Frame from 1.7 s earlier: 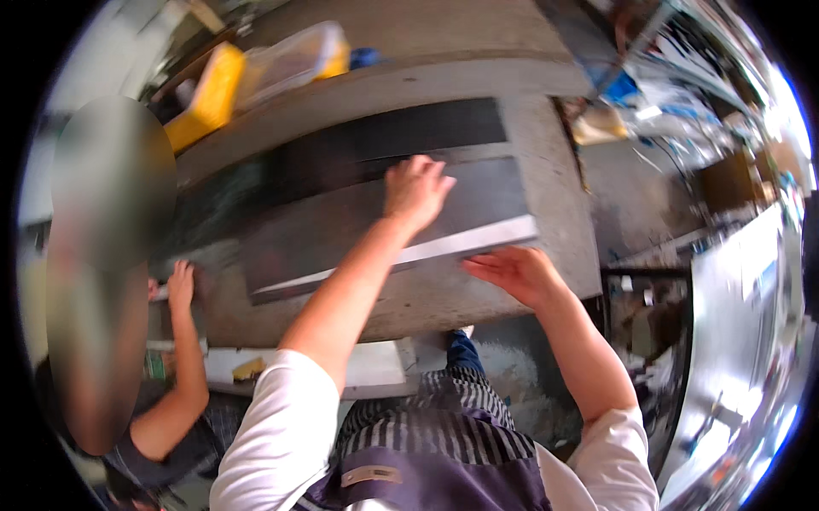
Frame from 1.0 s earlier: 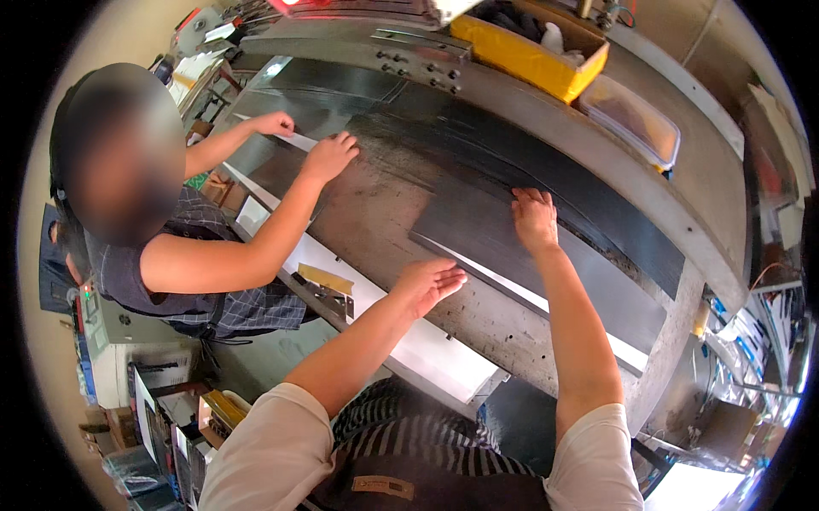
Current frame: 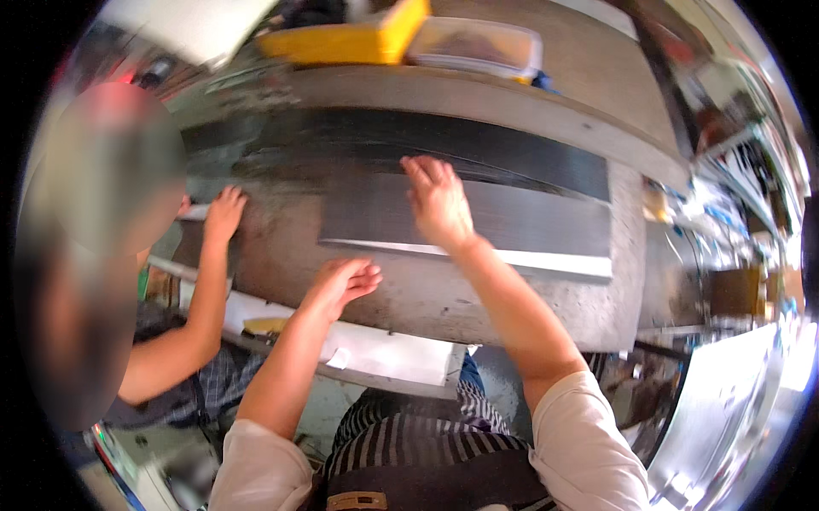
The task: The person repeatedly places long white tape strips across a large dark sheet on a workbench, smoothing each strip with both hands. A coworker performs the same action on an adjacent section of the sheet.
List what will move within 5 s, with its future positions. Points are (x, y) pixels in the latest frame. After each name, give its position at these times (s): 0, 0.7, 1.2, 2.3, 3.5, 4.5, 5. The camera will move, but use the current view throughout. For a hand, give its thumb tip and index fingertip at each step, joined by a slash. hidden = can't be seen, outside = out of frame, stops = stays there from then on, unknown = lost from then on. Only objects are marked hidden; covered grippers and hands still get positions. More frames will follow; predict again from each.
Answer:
dark rectangular sheet: (467, 144) (467, 144) (467, 144) (467, 144) (491, 152) (442, 281) (442, 281)
left hand: (370, 257)/(375, 262) (535, 204)/(536, 189) (501, 207)/(495, 176) (341, 238)/(332, 195) (447, 179)/(440, 178) (387, 321)/(385, 307) (397, 348)/(397, 335)
right hand: (422, 193)/(416, 168) (564, 279)/(550, 279) (591, 278)/(581, 273) (628, 254)/(633, 243) (625, 193)/(625, 194) (502, 211)/(501, 198) (454, 153)/(456, 143)

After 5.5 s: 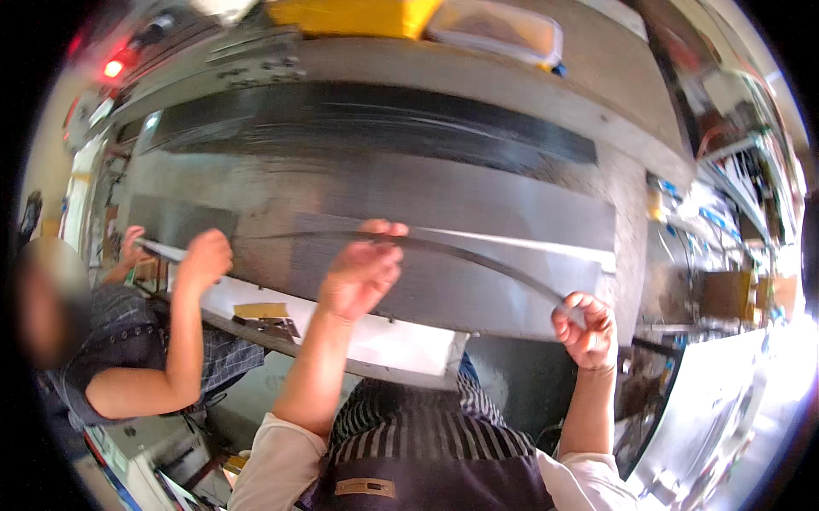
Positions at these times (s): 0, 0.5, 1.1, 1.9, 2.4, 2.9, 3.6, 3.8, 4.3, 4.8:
tapered white strip: (442, 249) (453, 308) (450, 306) (446, 303) (449, 303) (424, 297) (429, 301) (449, 313) stops
dark rectangular sheet: (454, 112) (454, 112) (454, 112) (454, 112) (454, 112) (454, 112) (454, 112) (454, 112) (466, 124) (478, 142)
left hand: (374, 263)/(380, 228) (356, 295)/(355, 291) (363, 295)/(356, 292) (373, 298)/(366, 294) (377, 298)/(370, 295) (356, 290)/(298, 274) (295, 275)/(274, 249) (324, 246)/(316, 226) (485, 144)/(472, 116) (490, 163)/(490, 171)
right hand: (583, 330)/(569, 301) (585, 325)/(585, 322) (581, 321)/(583, 322) (586, 318)/(586, 320) (586, 314)/(592, 313) (446, 321)/(434, 309) (441, 322)/(435, 310) (471, 302)/(474, 276) (594, 147)/(601, 145) (616, 188)/(616, 188)

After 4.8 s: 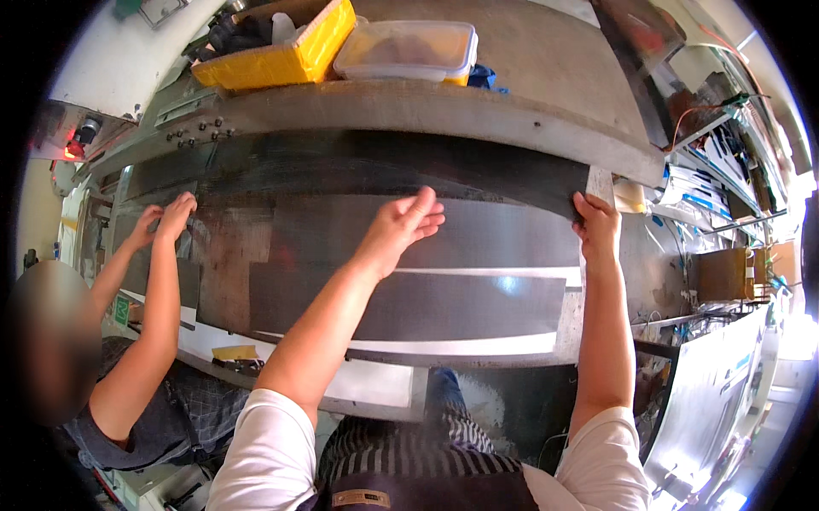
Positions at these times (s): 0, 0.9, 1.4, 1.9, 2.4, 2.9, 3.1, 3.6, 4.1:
dark rectangular sheet: (429, 166) (401, 299) stops
tapered white strip: hidden hidden (372, 177) (350, 233) (412, 335) (412, 343) (413, 344) (405, 343) (404, 340)
left hand: (423, 193)/(430, 199) (283, 335)/(244, 324) (367, 366)/(364, 354) (382, 315)/(381, 280) (303, 329)/(308, 323) (322, 340)/(316, 336) (322, 340)/(315, 337) (325, 341)/(316, 336) (332, 341)/(324, 338)
right hand: (577, 196)/(578, 195) (526, 277)/(535, 266) (466, 175)/(490, 169) (475, 278)/(467, 252) (562, 342)/(563, 338) (547, 342)/(552, 341) (548, 341)/(552, 342) (550, 340)/(555, 340) (554, 337)/(557, 340)

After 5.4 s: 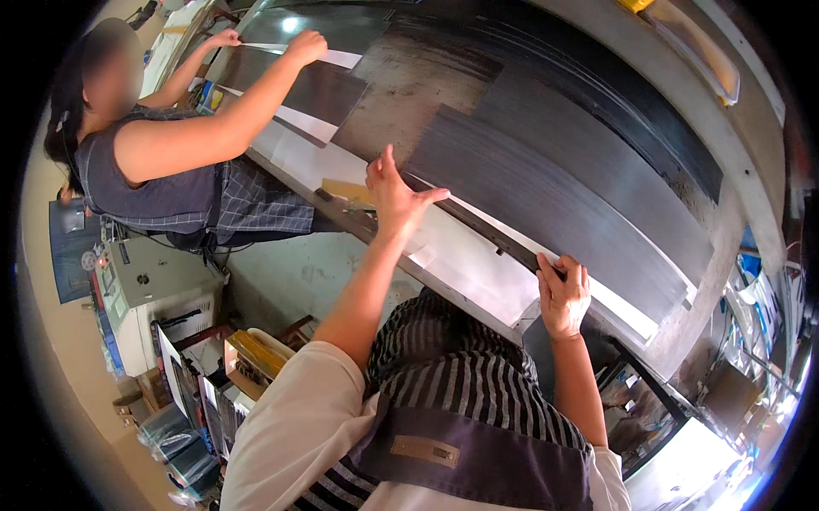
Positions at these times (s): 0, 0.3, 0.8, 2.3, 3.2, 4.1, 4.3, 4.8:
dark rectangular sheet: (537, 208) (537, 208) (537, 208) (600, 184) (604, 173) stops
tapered white strip: (518, 239) (517, 239) (552, 261) (603, 216) (612, 218) stops
dark rectangular sheet: (608, 77) (608, 77) (608, 77) (608, 77) (609, 109) (613, 154) (582, 210) (566, 234)
left hand: (439, 188)/(391, 148) (429, 187)/(396, 140) (419, 180)/(399, 154) (466, 107)/(460, 93) (612, 114)/(605, 93) (575, 110)/(563, 119) (472, 144)/(445, 131) (470, 223)/(462, 196)
right hand: (543, 277)/(543, 260) (542, 277)/(543, 260) (612, 292)/(631, 280) (698, 281)/(705, 278) (711, 189)/(721, 191) (715, 292)/(712, 291) (670, 333)/(673, 332) (671, 295)/(681, 289)

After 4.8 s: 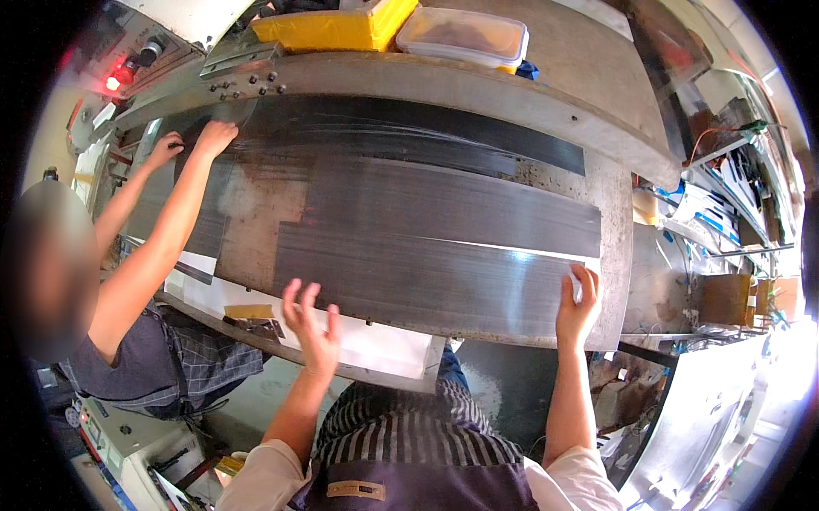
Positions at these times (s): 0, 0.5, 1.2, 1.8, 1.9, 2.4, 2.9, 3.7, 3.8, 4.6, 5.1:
tapered white strip: hidden (419, 149) (427, 261) (438, 310) (439, 310) (441, 311) (428, 310) (425, 309) (421, 308) (391, 302) (401, 298)
left hand: (332, 308)/(314, 290) (390, 347)/(396, 332) (384, 260)/(392, 225) (348, 298)/(345, 293) (350, 298)/(345, 294) (353, 300)/(346, 296) (361, 301)/(355, 297) (363, 300)/(354, 297) (365, 300)/(355, 296) (314, 277)/(263, 245) (343, 297)/(343, 278)
right hand: (565, 277)/(574, 266) (512, 173)/(530, 171) (575, 306)/(570, 294) (566, 326)/(569, 324) (565, 325)/(570, 324) (565, 325)/(569, 324) (571, 322)/(574, 323) (571, 326)/(580, 326) (566, 319)/(570, 310) (424, 323)/(416, 303) (427, 321)/(420, 302)

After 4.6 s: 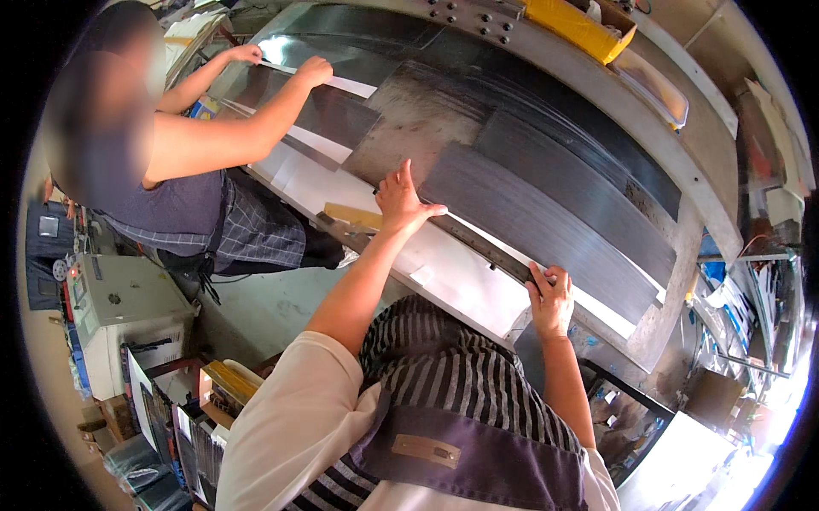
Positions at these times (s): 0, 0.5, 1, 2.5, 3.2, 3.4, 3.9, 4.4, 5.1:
tapered white strip: (518, 255) (524, 257) (538, 272) (538, 272) hidden hidden hidden hidden hidden
dark rectangular sheet: (595, 125) (595, 125) (595, 125) (594, 147) (526, 258) (524, 257) stops
tapered white strip: hidden hidden hidden hidden hidden hidden hidden (561, 139) (613, 175)
left hand: (444, 209)/(406, 159) (476, 235)/(485, 218) (478, 251)/(489, 234) (580, 225)/(576, 215) (452, 213)/(438, 213) (442, 217)/(426, 238) (439, 224)/(427, 243) (510, 311)/(500, 309) (563, 258)/(566, 247)
right hand: (530, 287)/(534, 266) (532, 286)/(536, 267) (605, 315)/(613, 305) (682, 247)/(679, 247) (626, 340)/(628, 342) (626, 337)/(631, 335) (629, 330)/(636, 329) (626, 192)/(626, 184) (647, 264)/(649, 248)

